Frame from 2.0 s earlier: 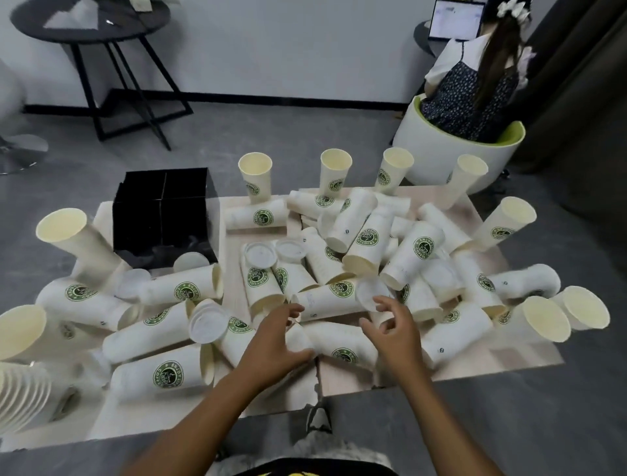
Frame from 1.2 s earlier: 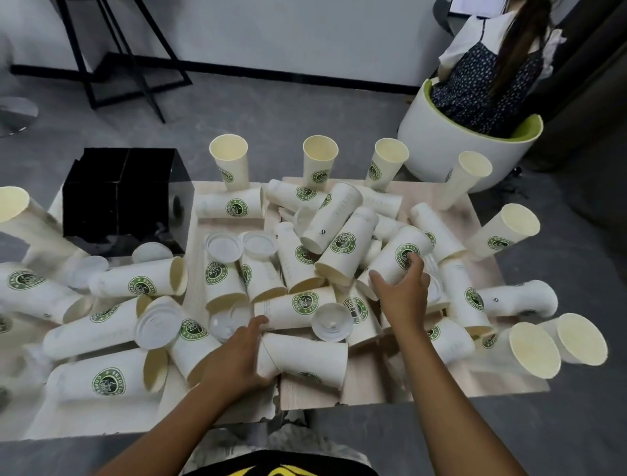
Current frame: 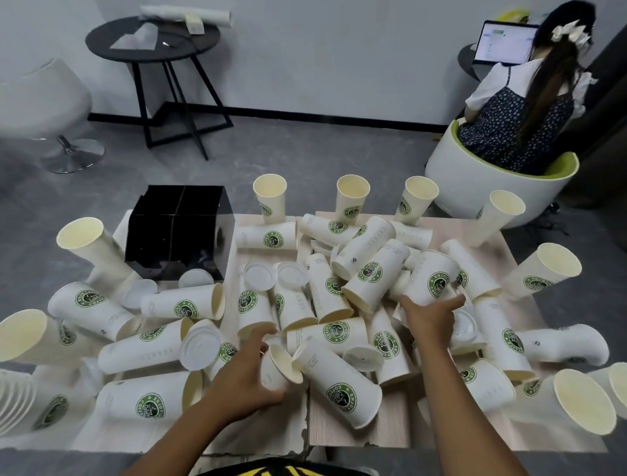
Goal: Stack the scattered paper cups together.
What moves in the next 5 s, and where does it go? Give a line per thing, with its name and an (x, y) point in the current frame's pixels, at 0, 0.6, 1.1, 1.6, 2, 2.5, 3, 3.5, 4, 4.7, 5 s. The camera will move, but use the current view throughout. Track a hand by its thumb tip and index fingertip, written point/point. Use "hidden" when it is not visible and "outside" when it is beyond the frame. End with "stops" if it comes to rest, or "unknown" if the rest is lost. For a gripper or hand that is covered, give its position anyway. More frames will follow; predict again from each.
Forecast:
white paper cup with green logo: (279, 366) (246, 356) (143, 348) outside outside outside outside outside hidden hidden hidden
white paper cup with green logo: (429, 283) (310, 273) (212, 272) (14, 246) outside outside outside outside outside stops
left hand: (283, 398)/(277, 333) (251, 368)/(230, 308) (163, 371)/(115, 308) outside outside outside outside outside outside (104, 353)/(80, 318) (199, 343)/(192, 312)
right hand: (401, 298)/(454, 296) (298, 322)/(322, 282) (206, 331)/(223, 286) outside/(22, 270) outside outside outside outside outside (197, 354)/(209, 309) (283, 357)/(303, 323)

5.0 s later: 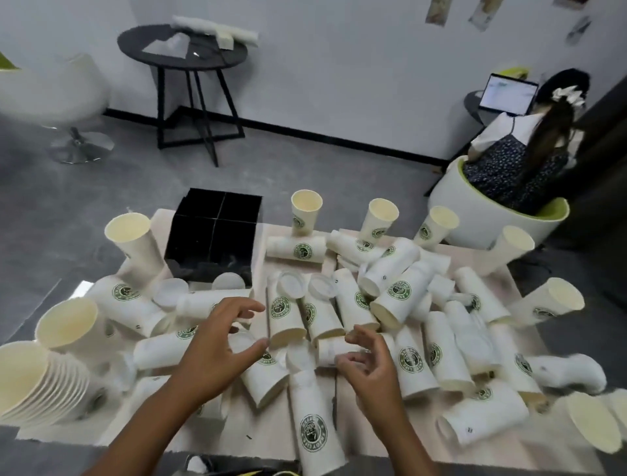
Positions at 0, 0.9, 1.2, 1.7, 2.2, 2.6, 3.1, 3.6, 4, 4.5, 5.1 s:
white paper cup with green logo: (403, 293) (407, 288) (407, 292) (409, 281) (379, 302) (370, 293) (355, 266) (336, 265) (305, 231) (145, 218) outside
white paper cup with green logo: (389, 266) (389, 266) (389, 266) (389, 266) (389, 266) (389, 266) (392, 265) (391, 255) (380, 227) (241, 205) outside
left hand: (265, 342)/(264, 312) (347, 322)/(352, 300) (354, 319)/(360, 298) (336, 314)/(341, 290) (367, 322)/(385, 274) (356, 317)/(360, 271) (350, 296)/(347, 254) (333, 294)/(323, 257) (300, 262)/(291, 227) (154, 260)/(110, 223) outside
right hand: (337, 362)/(353, 332) (389, 300)/(426, 293) (387, 299)/(425, 300) (391, 288)/(424, 286) (384, 328)/(388, 273) (413, 289)/(427, 256) (418, 263)/(425, 247) (418, 249)/(420, 239) (397, 214)/(400, 208) (256, 192)/(256, 185) outside

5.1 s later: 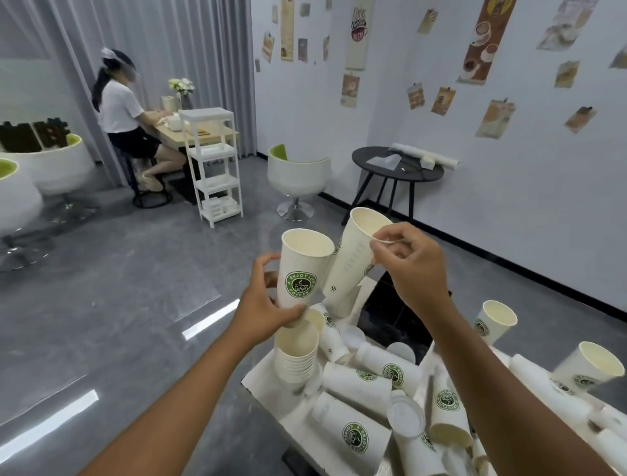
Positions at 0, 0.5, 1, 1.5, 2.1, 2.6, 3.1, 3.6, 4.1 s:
white paper cup with green logo: (303, 272) (298, 298) (293, 312) (275, 333) hidden hidden hidden hidden hidden
white paper cup with green logo: (355, 253) (363, 225) (333, 231) (301, 308) (301, 331) (301, 331) hidden hidden hidden
left hand: (305, 309)/(283, 258) (306, 337)/(283, 285) (303, 337)/(284, 284) (295, 339)/(274, 283) (324, 342)/(322, 300) (440, 434)/(447, 397) outside/(542, 457) outside/(559, 471) outside/(590, 453)
right hand: (375, 245)/(376, 242) (398, 219)/(400, 215) (371, 229)/(375, 222) (310, 313)/(312, 307) (347, 352)/(355, 327) (497, 466)/(518, 437) outside outside outside

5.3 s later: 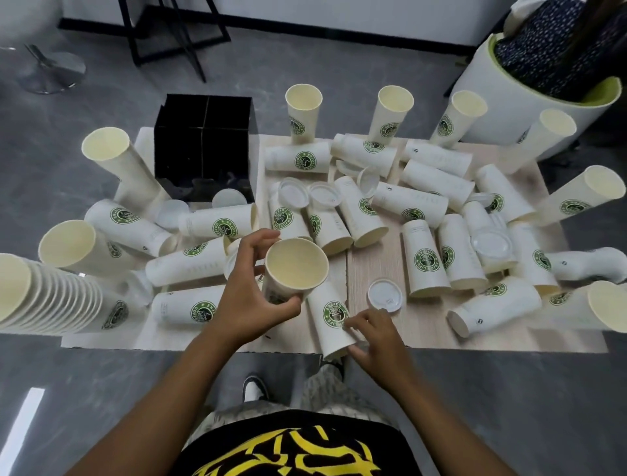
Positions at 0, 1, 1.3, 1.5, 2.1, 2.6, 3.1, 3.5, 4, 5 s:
white paper cup with green logo: (292, 272) outside outside outside outside hidden hidden hidden hidden hidden
white paper cup with green logo: (331, 318) outside outside hidden outside outside outside outside hidden hidden
white paper cup with green logo: (328, 228) (328, 228) (328, 228) (328, 228) (328, 228) (328, 228) (328, 228) (328, 228) (328, 228) (369, 229)
left hand: (298, 301)/(280, 235) outside outside outside outside outside (9, 290)/outside (242, 271)/(235, 220) (346, 251)/(346, 210) (362, 240)/(373, 187)
right hand: (353, 348)/(346, 328) outside unknown

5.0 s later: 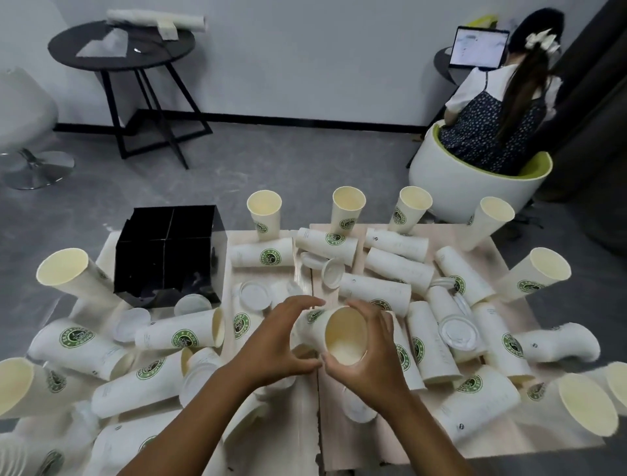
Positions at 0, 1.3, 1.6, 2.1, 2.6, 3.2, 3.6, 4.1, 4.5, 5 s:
white paper cup with green logo: (331, 334) (254, 339) (250, 324) (176, 267) outside outside outside hidden hidden hidden
white paper cup with green logo: hidden (292, 316) (311, 310) (248, 206) outside hidden hidden outside outside hidden
left hand: (318, 358)/(324, 303) (259, 367)/(243, 311) (259, 355)/(237, 298) (194, 303)/(136, 247) outside outside outside outside (52, 432)/outside (352, 364)/(345, 320)
right hand: (324, 355)/(346, 303) (283, 356)/(312, 322) (312, 338)/(336, 299) (260, 243)/(274, 159) outside unknown

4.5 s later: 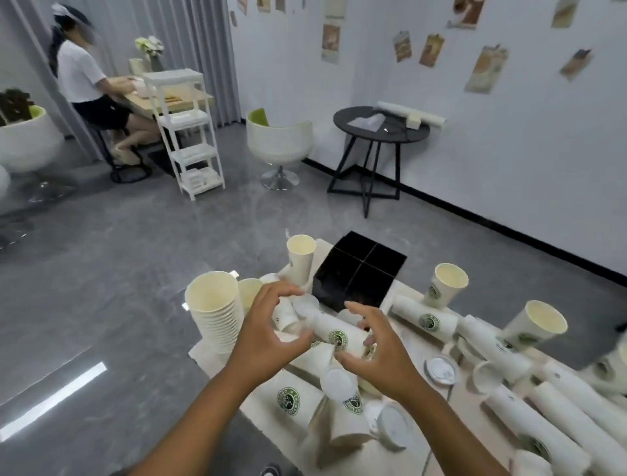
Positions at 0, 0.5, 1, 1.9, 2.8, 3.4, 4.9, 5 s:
white paper cup with green logo: outside outside outside outside outside (505, 455) (179, 239) (188, 244)
white paper cup with green logo: outside outside outside outside outside outside (230, 154) (231, 146)
left hand: (311, 333)/(303, 295) (510, 471)/(522, 423) outside outside outside/(546, 467) outside/(505, 410) (184, 265)/(136, 217) (195, 268)/(149, 220)
right hand: (337, 355)/(345, 305) outside/(567, 458) outside outside outside outside (206, 147)/(233, 88) (201, 132)/(231, 71)

